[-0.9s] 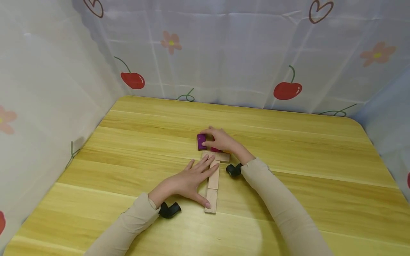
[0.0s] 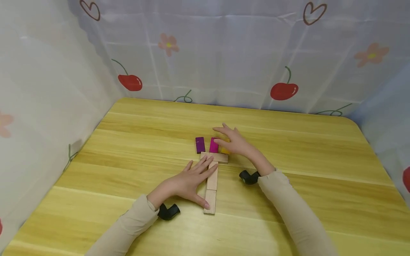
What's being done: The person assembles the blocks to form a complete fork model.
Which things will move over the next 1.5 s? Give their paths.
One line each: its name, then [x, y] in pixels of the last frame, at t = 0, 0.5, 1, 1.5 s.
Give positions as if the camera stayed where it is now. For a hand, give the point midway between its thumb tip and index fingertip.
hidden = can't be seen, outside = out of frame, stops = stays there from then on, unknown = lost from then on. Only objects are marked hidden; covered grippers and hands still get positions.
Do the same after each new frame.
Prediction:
right hand: [216, 135] [261, 162] [284, 172] [286, 171]

